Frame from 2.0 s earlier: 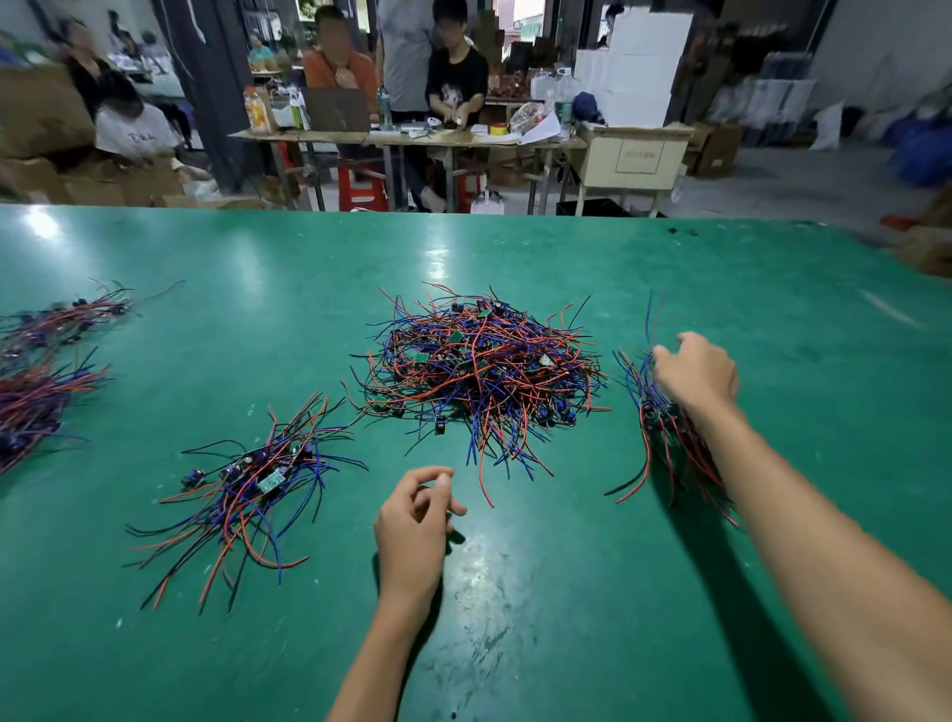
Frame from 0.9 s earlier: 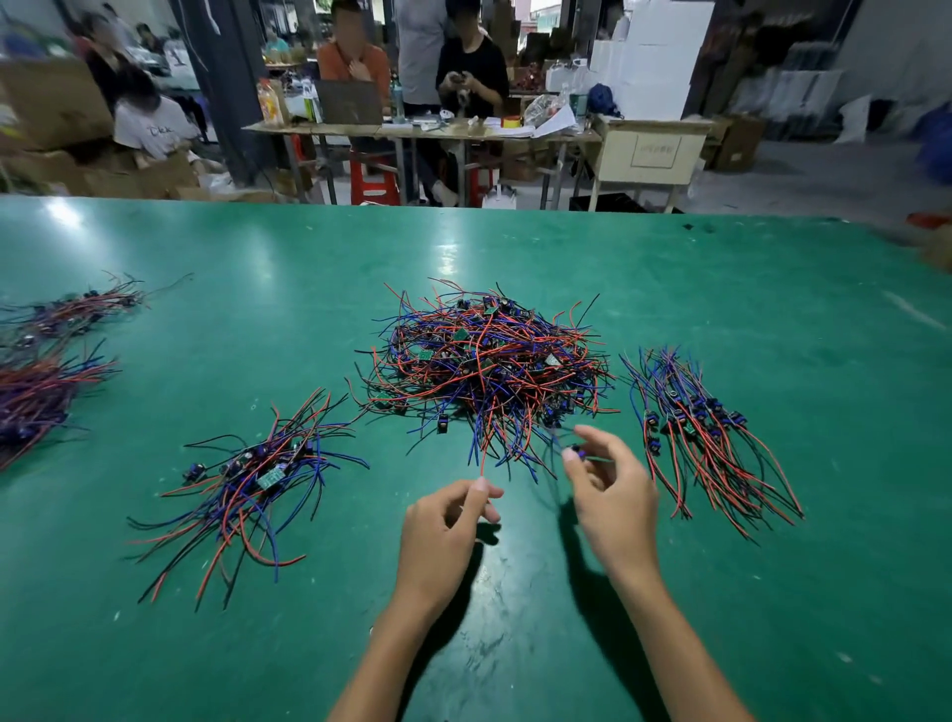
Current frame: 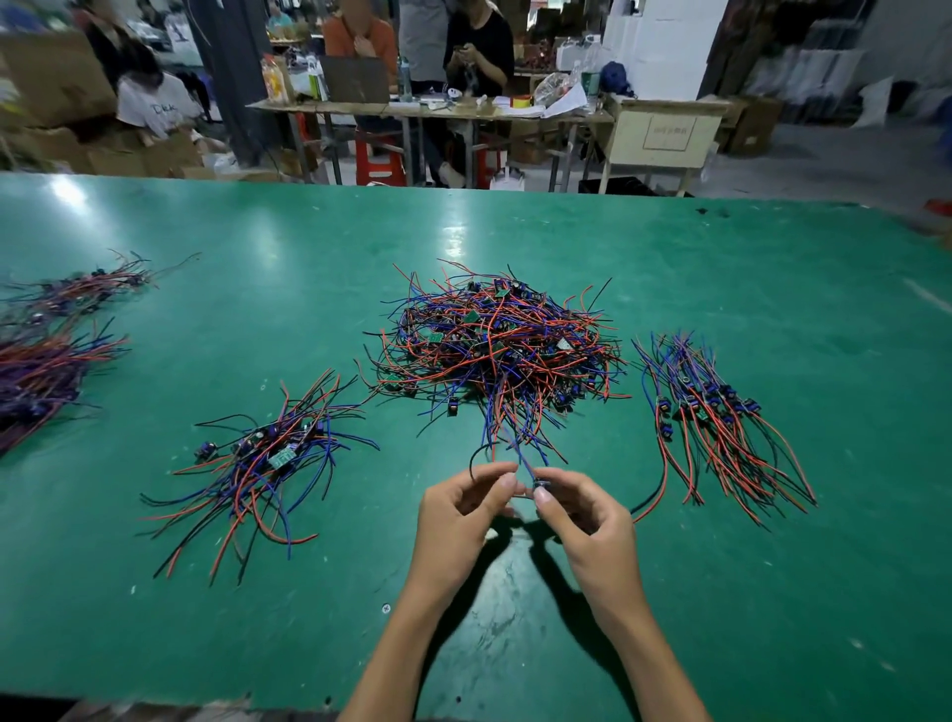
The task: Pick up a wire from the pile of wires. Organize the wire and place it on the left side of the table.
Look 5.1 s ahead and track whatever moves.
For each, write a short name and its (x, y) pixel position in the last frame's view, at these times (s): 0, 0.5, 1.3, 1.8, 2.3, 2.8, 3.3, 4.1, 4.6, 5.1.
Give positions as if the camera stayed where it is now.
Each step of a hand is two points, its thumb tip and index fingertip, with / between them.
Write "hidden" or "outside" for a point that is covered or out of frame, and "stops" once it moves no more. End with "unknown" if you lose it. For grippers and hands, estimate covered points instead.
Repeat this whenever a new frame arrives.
small circuit board with wires: (530, 488) (525, 512) (286, 437) (286, 437) (286, 437) (286, 437) hidden hidden hidden hidden
small circuit board with wires: (452, 406) (452, 406) (452, 406) (455, 411) (503, 511) (514, 510) (269, 439) hidden hidden hidden
loose red wire: (494, 461) (494, 461) (494, 461) (494, 461) hidden hidden hidden (495, 481) (442, 455) (229, 379)
left hand: (511, 480)/(517, 469) (524, 529)/(515, 483) (440, 401)/(429, 402) (453, 412)/(457, 427) (499, 523)/(518, 528) (508, 520)/(514, 531) (276, 444)/(251, 431) (477, 486)/(472, 432) (418, 451)/(439, 465) (397, 459)/(397, 444)
right hand: (537, 492)/(535, 473) (534, 494)/(535, 486) (511, 487)/(512, 492) (514, 488)/(515, 494) (522, 479)/(507, 490) (518, 501)/(504, 508) (504, 497)/(518, 472) (530, 492)/(536, 503) (522, 468)/(528, 461) (546, 453)/(549, 460)

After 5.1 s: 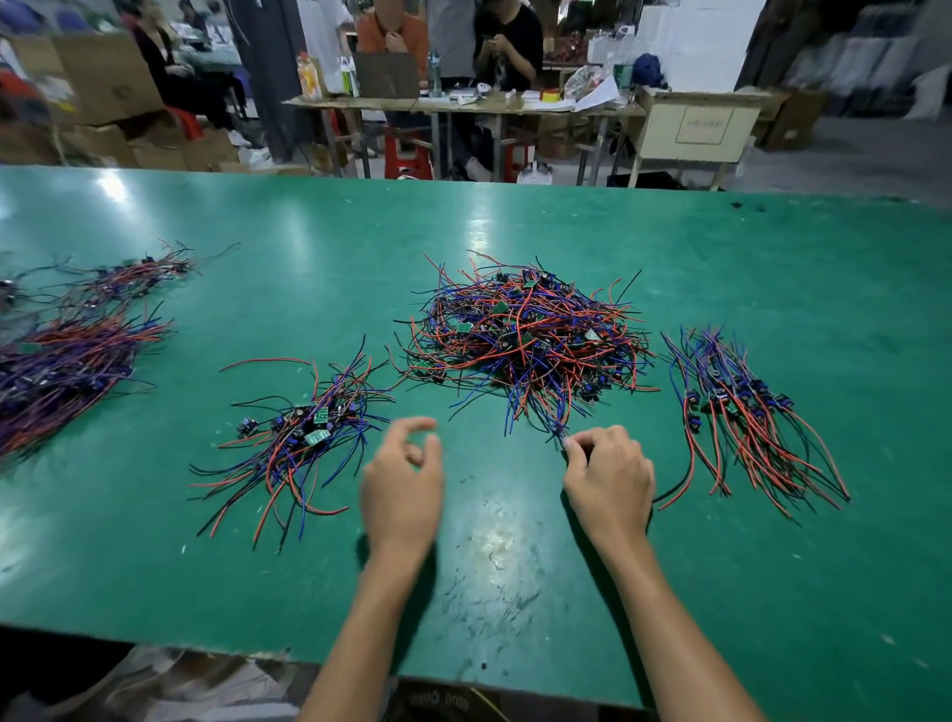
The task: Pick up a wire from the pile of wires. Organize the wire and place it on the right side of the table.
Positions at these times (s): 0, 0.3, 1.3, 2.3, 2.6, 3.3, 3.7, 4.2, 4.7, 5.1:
small circuit board with wires: (561, 424) (559, 452) (539, 478) (540, 493) (538, 500) (535, 509) (496, 438) (553, 489) (531, 495) (532, 497)
left hand: (428, 439)/(428, 425) (532, 443)/(548, 469) (532, 450)/(552, 471) (541, 470)/(556, 476) (539, 477)/(553, 487) (544, 479)/(560, 489) (485, 429)/(499, 423) (537, 448)/(556, 455) (535, 472)/(549, 477) (539, 476)/(549, 485)
right hand: (572, 440)/(575, 448) (569, 472)/(570, 473) (536, 468)/(536, 481) (543, 454)/(528, 457) (541, 458)/(521, 465) (572, 407)/(545, 405) (512, 456)/(512, 436) (553, 454)/(562, 479) (541, 458)/(518, 461) (560, 418)/(538, 420)

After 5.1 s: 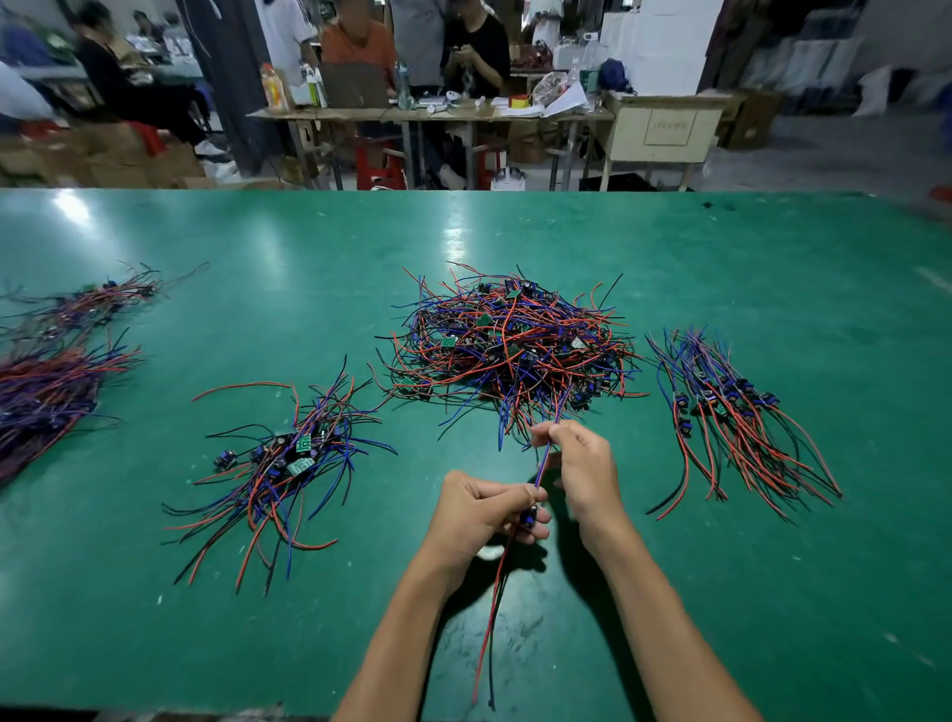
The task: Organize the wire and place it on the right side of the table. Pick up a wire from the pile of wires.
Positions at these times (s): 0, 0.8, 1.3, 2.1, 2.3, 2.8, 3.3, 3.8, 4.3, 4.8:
small circuit board with wires: (530, 515) (545, 470) (547, 467) (677, 398) (685, 408) hidden hidden hidden hidden hidden
bundle of red and blue wires: (732, 409) (732, 409) (732, 409) (732, 409) (732, 409) (798, 412) (784, 409) stops
small circuit board with wires: hidden hidden hidden hidden hidden hidden (598, 411) (497, 486) (263, 465) hidden
small circuit board with wires: hidden hidden hidden hidden hidden hidden hidden hidden (539, 427) (516, 448)
left hand: (535, 494)/(546, 502) (520, 479)/(537, 479) (534, 501)/(535, 481) (476, 451)/(499, 447) (463, 444)/(488, 438) (455, 445)/(483, 436) (455, 446)/(481, 436) (487, 452)/(513, 461) (320, 435)/(268, 408) (501, 445)/(526, 460)
right hand: (553, 430)/(531, 434) (571, 439)/(562, 447) (581, 449)/(573, 437) (687, 357)/(677, 363) (691, 362)/(724, 348) (656, 391)/(656, 385) (598, 416)/(599, 418) (499, 504)/(492, 474) (560, 437)/(556, 437) (519, 508)/(512, 511)

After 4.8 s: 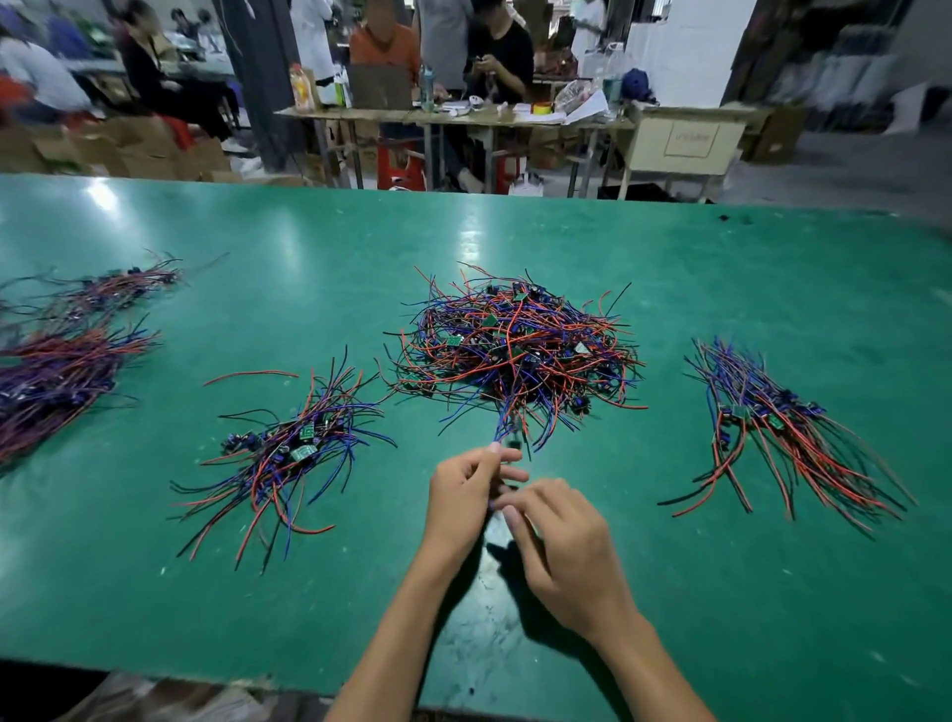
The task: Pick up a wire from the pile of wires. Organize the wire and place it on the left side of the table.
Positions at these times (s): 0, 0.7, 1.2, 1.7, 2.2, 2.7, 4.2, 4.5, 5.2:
small circuit board with wires: (512, 447) (558, 448) (533, 480) (383, 416) hidden hidden hidden hidden hidden
small circuit board with wires: hidden hidden hidden hidden hidden (436, 395) (438, 395) (473, 419) (522, 464)
left hand: (497, 443)/(521, 460) (542, 504)/(545, 501) (518, 467)/(537, 467) (399, 389)/(394, 374) (393, 442)/(399, 427) (436, 393)/(433, 370) (439, 399)/(423, 390) (476, 428)/(471, 437) (503, 479)/(505, 474)
right hand: (510, 504)/(503, 507) (550, 464)/(543, 477) (529, 506)/(522, 501) (506, 514)/(503, 516) (513, 446)/(536, 435) (532, 447)/(532, 451) (532, 444)/(528, 457) (527, 435)/(518, 455) (535, 444)/(528, 452)

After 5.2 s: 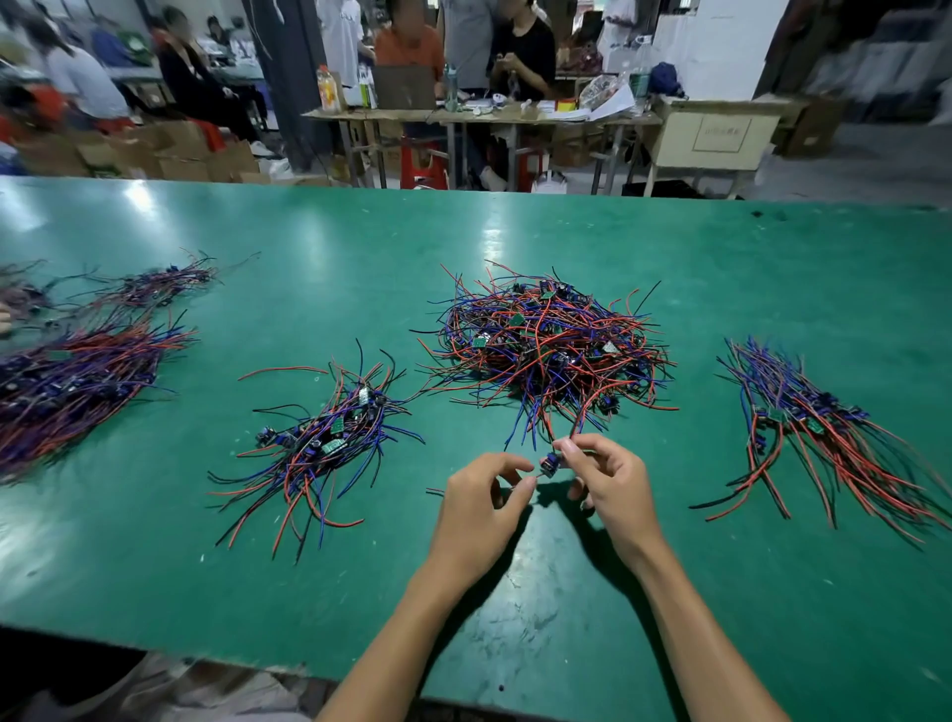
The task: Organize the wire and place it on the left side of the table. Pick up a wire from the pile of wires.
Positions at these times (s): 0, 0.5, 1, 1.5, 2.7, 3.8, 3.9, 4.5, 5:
small circuit board with wires: (550, 463) (412, 386) (368, 388) hidden hidden hidden hidden hidden hidden
small circuit board with wires: hidden hidden hidden (508, 398) (520, 444) hidden hidden hidden hidden
small circuit board with wires: hidden hidden hidden hidden hidden (530, 385) (546, 391) (553, 451) (493, 390)
left hand: (532, 477)/(534, 472) (384, 398)/(389, 390) (407, 392)/(410, 381) (510, 394)/(505, 401) (505, 438)/(529, 444) (535, 366)/(517, 376) (561, 372)/(541, 378) (562, 474)/(547, 447) (478, 415)/(497, 383)
right hand: (564, 443)/(557, 451) (566, 443)/(552, 433) (557, 450)/(548, 449) (564, 444)/(554, 445) (565, 435)/(547, 470) (564, 445)/(550, 452) (563, 444)/(550, 451) (569, 434)/(562, 442) (581, 431)/(567, 432)

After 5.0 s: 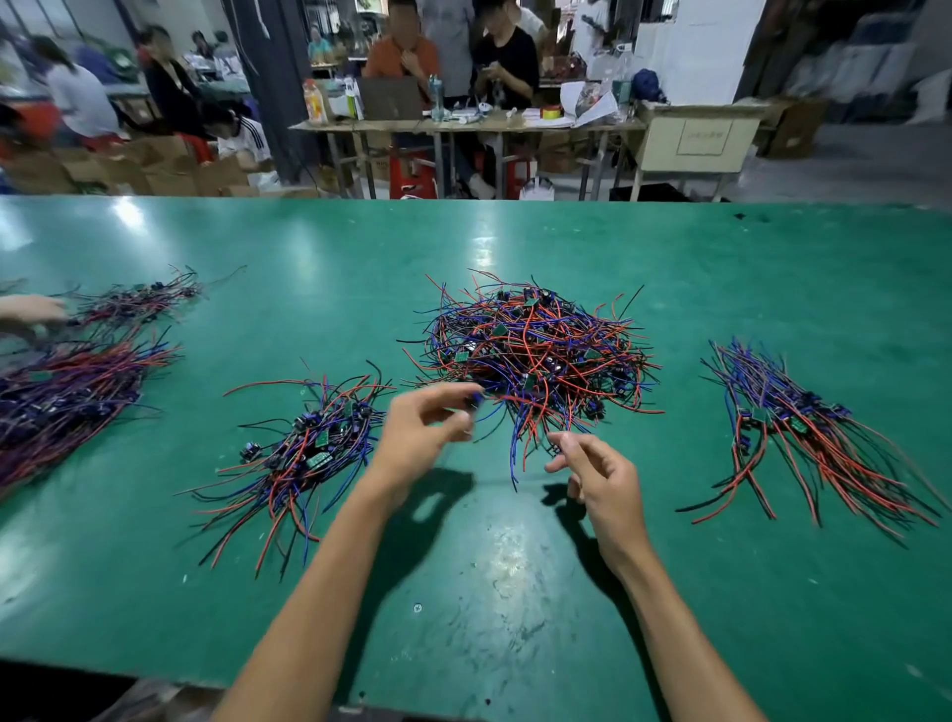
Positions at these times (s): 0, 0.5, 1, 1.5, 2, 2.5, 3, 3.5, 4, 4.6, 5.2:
small circuit board with wires: (476, 399) (338, 400) hidden hidden hidden hidden hidden hidden hidden hidden hidden
small circuit board with wires: hidden hidden (535, 378) (549, 437) (542, 461) (508, 441) (325, 404) hidden hidden hidden hidden
small circuit board with wires: hidden hidden hidden hidden hidden hidden hidden (468, 355) (495, 412) (533, 478) (320, 423)
left hand: (462, 425)/(480, 392) (354, 394)/(353, 373) (549, 360)/(524, 388) (553, 423)/(539, 431) (550, 484)/(530, 459) (513, 432)/(507, 421) (289, 413)/(342, 394) (476, 373)/(471, 348) (521, 421)/(503, 407) (549, 492)/(540, 458) (338, 426)/(311, 410)
right hand: (566, 438)/(552, 439) (551, 453)/(540, 454) (548, 452)/(539, 454) (565, 430)/(544, 438) (551, 454)/(546, 448) (549, 451)/(533, 445) (550, 459)/(531, 451) (551, 460)/(533, 455) (549, 440)/(531, 444) (551, 453)/(546, 454) (553, 449)/(539, 449)

